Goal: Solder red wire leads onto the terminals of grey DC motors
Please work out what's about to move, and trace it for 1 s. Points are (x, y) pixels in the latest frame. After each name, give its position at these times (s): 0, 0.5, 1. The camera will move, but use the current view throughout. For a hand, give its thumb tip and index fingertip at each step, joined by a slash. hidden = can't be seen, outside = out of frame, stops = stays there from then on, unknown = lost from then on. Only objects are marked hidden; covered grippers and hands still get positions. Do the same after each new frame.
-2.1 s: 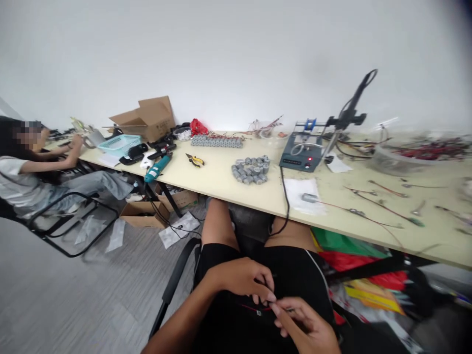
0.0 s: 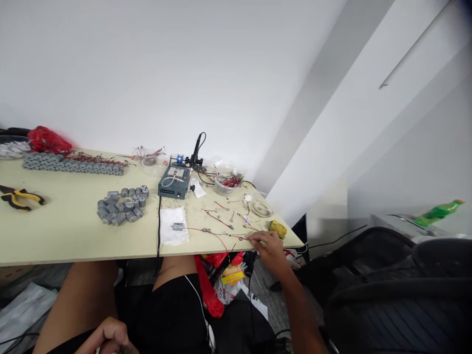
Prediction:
right hand: (250, 234)/(253, 231) (230, 286)/(227, 285) outside

